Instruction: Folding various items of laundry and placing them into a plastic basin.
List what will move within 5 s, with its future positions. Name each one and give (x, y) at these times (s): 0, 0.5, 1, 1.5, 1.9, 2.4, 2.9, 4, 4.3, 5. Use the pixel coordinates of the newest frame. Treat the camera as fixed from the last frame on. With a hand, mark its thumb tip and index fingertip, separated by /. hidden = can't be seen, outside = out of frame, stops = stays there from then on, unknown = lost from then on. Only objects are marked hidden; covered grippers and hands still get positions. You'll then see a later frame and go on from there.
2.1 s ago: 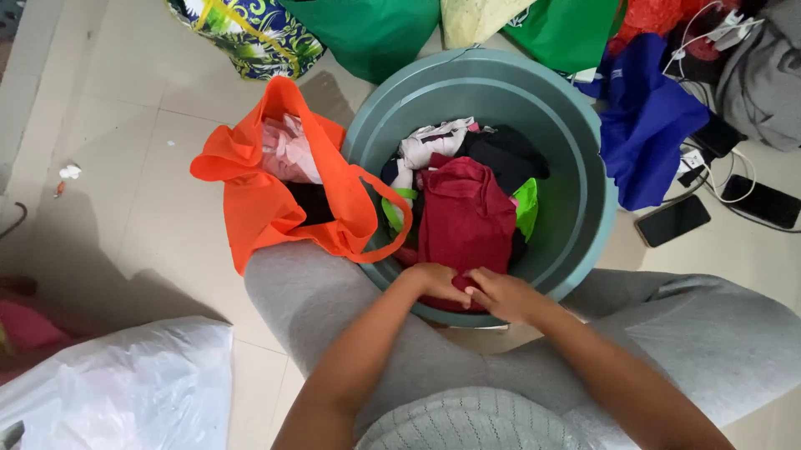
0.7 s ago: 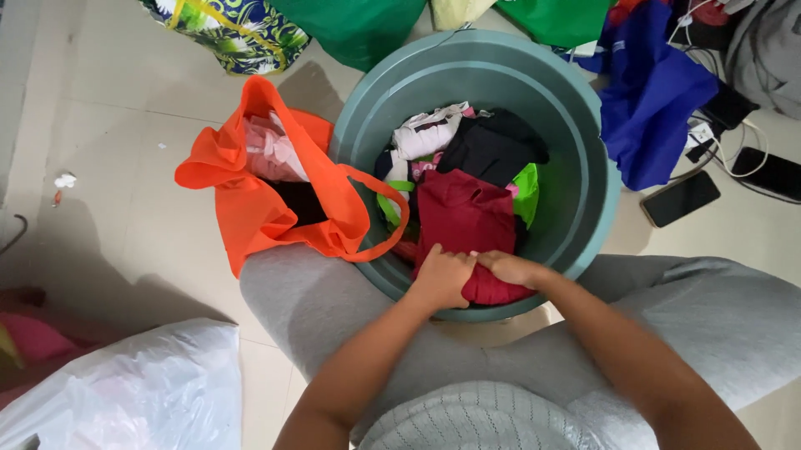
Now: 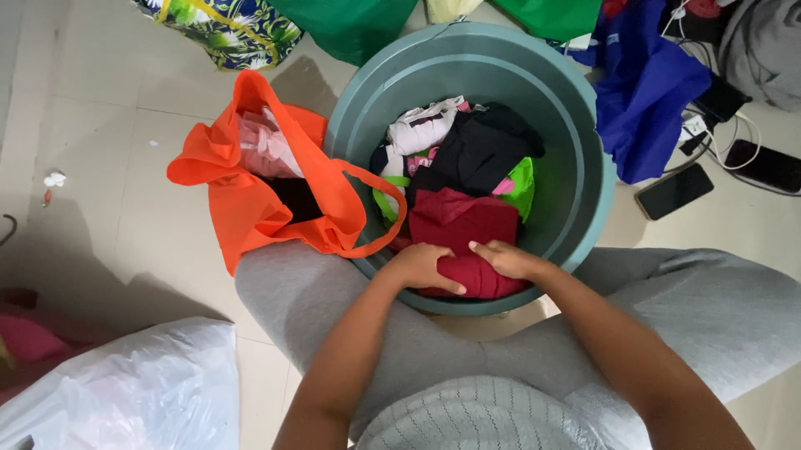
dark red garment: (463, 244) (465, 267) (465, 268) (483, 280) (462, 280) (471, 273) (469, 273) (457, 273) (470, 274) (484, 197)
left hand: (463, 291)/(452, 264) (468, 278)/(456, 258) (464, 296)/(451, 285) (477, 307)/(474, 249) (466, 282)/(459, 271) (473, 256)/(467, 244) (465, 299)/(454, 272) (470, 267)/(460, 253) (472, 253)/(463, 234) (500, 239)/(449, 190)
right hand: (485, 245)/(490, 264) (469, 251)/(477, 272) (461, 263)/(470, 259) (471, 254)/(475, 264) (468, 261)/(478, 260) (459, 256)/(471, 269) (469, 247)/(472, 241) (458, 233)/(465, 260) (462, 226)/(458, 244) (519, 190)/(498, 190)

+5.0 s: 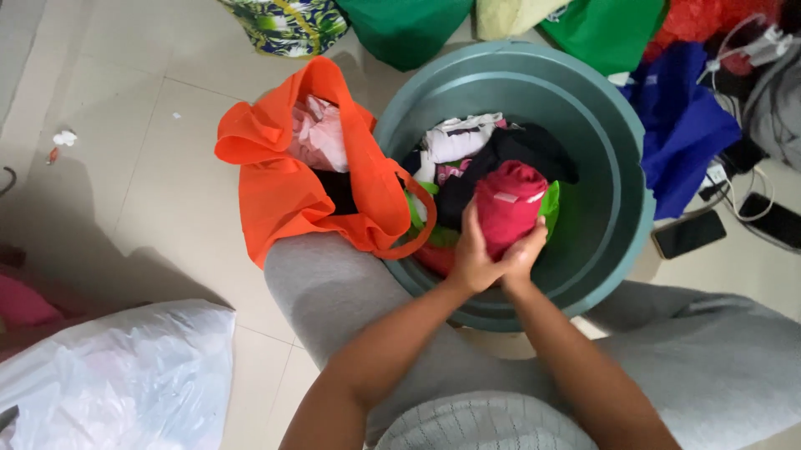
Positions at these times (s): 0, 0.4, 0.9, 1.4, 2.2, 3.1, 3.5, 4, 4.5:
dark red garment: (507, 210) (456, 226) (463, 236) (434, 215) (339, 205) (307, 171) stops
orange tote bag: (313, 170) (313, 170) (313, 170) (314, 178) (286, 181) (282, 172) (311, 175) stops
black garment: (456, 202) (456, 202) (456, 202) (456, 202) (456, 202) (456, 202) (484, 231) (471, 232) (485, 253)
left hand: (523, 251)/(479, 197) (468, 219)/(460, 197) (423, 208)/(428, 191) (291, 210)/(291, 204) (210, 230)/(178, 191) (205, 221)/(194, 190) (256, 209)/(268, 193) (409, 164)/(430, 160) (480, 212)/(482, 203)
right hand: (539, 207)/(517, 205) (478, 221)/(471, 217) (509, 203)/(475, 211) (482, 168)/(418, 175) (312, 211)/(311, 166) (414, 194)/(393, 184) (512, 233)/(519, 225) (490, 262)/(503, 243) (491, 263)/(490, 259)

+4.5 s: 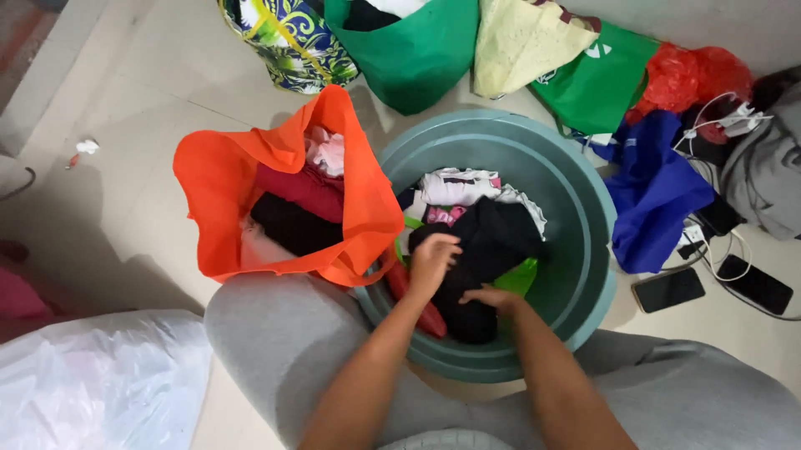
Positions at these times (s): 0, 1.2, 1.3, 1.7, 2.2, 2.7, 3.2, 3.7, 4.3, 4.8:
black garment: (458, 285) (449, 259) (452, 264) (445, 285) (474, 293) (458, 251) (469, 266) (478, 290) (490, 281) (476, 308)
left hand: (451, 245)/(454, 237) (444, 229)/(464, 228) (445, 229)/(462, 229) (446, 231)/(457, 231) (441, 228)/(446, 225) (440, 233)/(449, 238) (445, 245)/(463, 258) (441, 234)/(472, 245) (439, 226)/(452, 214) (477, 259)/(478, 230)
right hand: (465, 295)/(466, 291) (488, 264)/(478, 256) (495, 261)/(473, 252) (489, 263)/(459, 263) (546, 270)/(500, 266) (566, 265)/(511, 234) (514, 261)/(476, 256) (506, 279)/(486, 284) (554, 275)/(514, 263) (475, 310)/(470, 289)

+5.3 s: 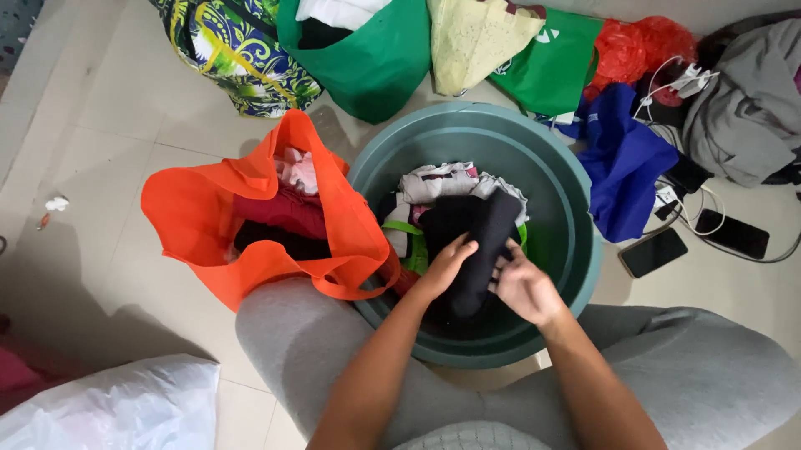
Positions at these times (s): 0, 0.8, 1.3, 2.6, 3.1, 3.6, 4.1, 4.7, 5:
black garment: (483, 255) (520, 242) (474, 229) (456, 222) (441, 233) (484, 240) (501, 263) (469, 256) (452, 257)
left hand: (478, 239)/(476, 228) (502, 297)/(491, 232) (472, 258)/(461, 228) (454, 251)/(455, 227) (419, 234)/(434, 217) (478, 248)/(480, 233) (483, 265)/(453, 203) (438, 243)/(440, 240) (428, 240)/(431, 234)
right hand: (507, 264)/(497, 235) (528, 249)/(528, 262) (471, 275)/(479, 225) (518, 246)/(506, 240) (592, 227)/(581, 245) (478, 273)/(494, 252) (536, 271)/(516, 251) (479, 317)/(474, 294) (461, 323)/(453, 291)

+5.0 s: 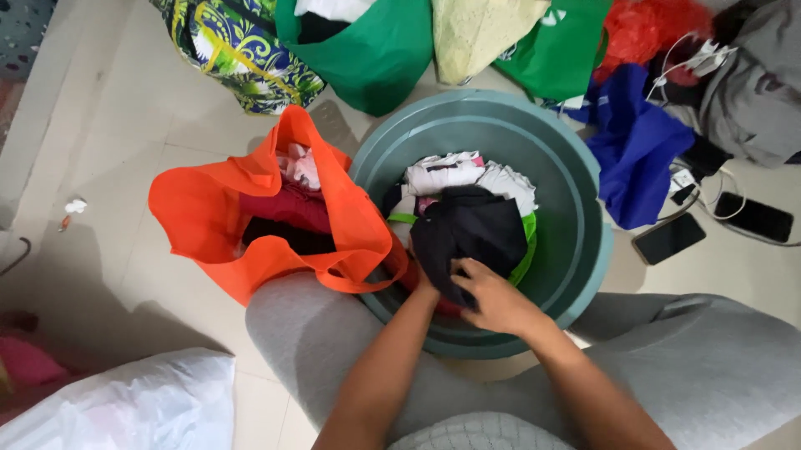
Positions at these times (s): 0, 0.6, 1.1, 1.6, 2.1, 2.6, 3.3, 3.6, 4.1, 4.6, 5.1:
black garment: (453, 247) (506, 233) (518, 213) (543, 222) (556, 229) (528, 239) (530, 251) (515, 249) (516, 231) (510, 253) (476, 232)
left hand: (429, 231)/(433, 226) (510, 290)/(519, 246) (479, 252)/(466, 221) (484, 255)/(481, 205) (507, 261)/(513, 231) (491, 268)/(483, 216) (479, 272)/(481, 218) (465, 262)/(475, 232) (444, 251)/(452, 228) (499, 287)/(495, 225) (456, 268)/(461, 233)
right hand: (461, 313)/(453, 282) (561, 230)/(554, 240) (496, 270)/(511, 221) (520, 237)/(534, 215) (572, 213)/(568, 226) (510, 276)/(499, 259) (503, 241)/(517, 271) (540, 231)/(551, 274) (524, 246)/(531, 228) (540, 228)/(515, 249) (492, 261)/(496, 231)

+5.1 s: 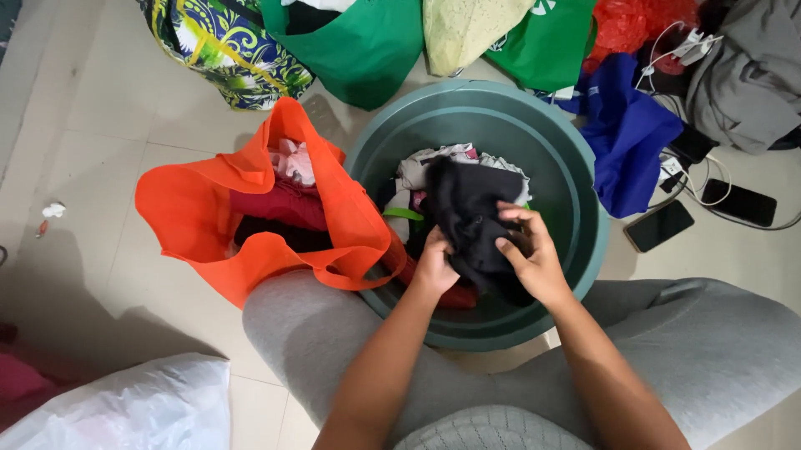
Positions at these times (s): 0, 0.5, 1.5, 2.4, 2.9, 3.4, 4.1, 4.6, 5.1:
black garment: (476, 219) (455, 226) (467, 215) (471, 214) (461, 217) (459, 215) (461, 212) stops
left hand: (455, 257)/(458, 221) (452, 250)/(450, 216) (513, 262)/(502, 223) (485, 263)/(491, 243) (473, 242)/(475, 241) (481, 242)/(476, 242) (485, 254)/(493, 226) (479, 260)/(491, 226) (484, 261)/(495, 227)
right hand: (493, 245)/(497, 215) (485, 258)/(488, 232) (495, 248)/(501, 237) (487, 252)/(489, 247) (482, 263)/(481, 254) (486, 251)/(494, 249) (498, 253)/(493, 250) (493, 252)/(489, 251) (489, 253)/(485, 253)

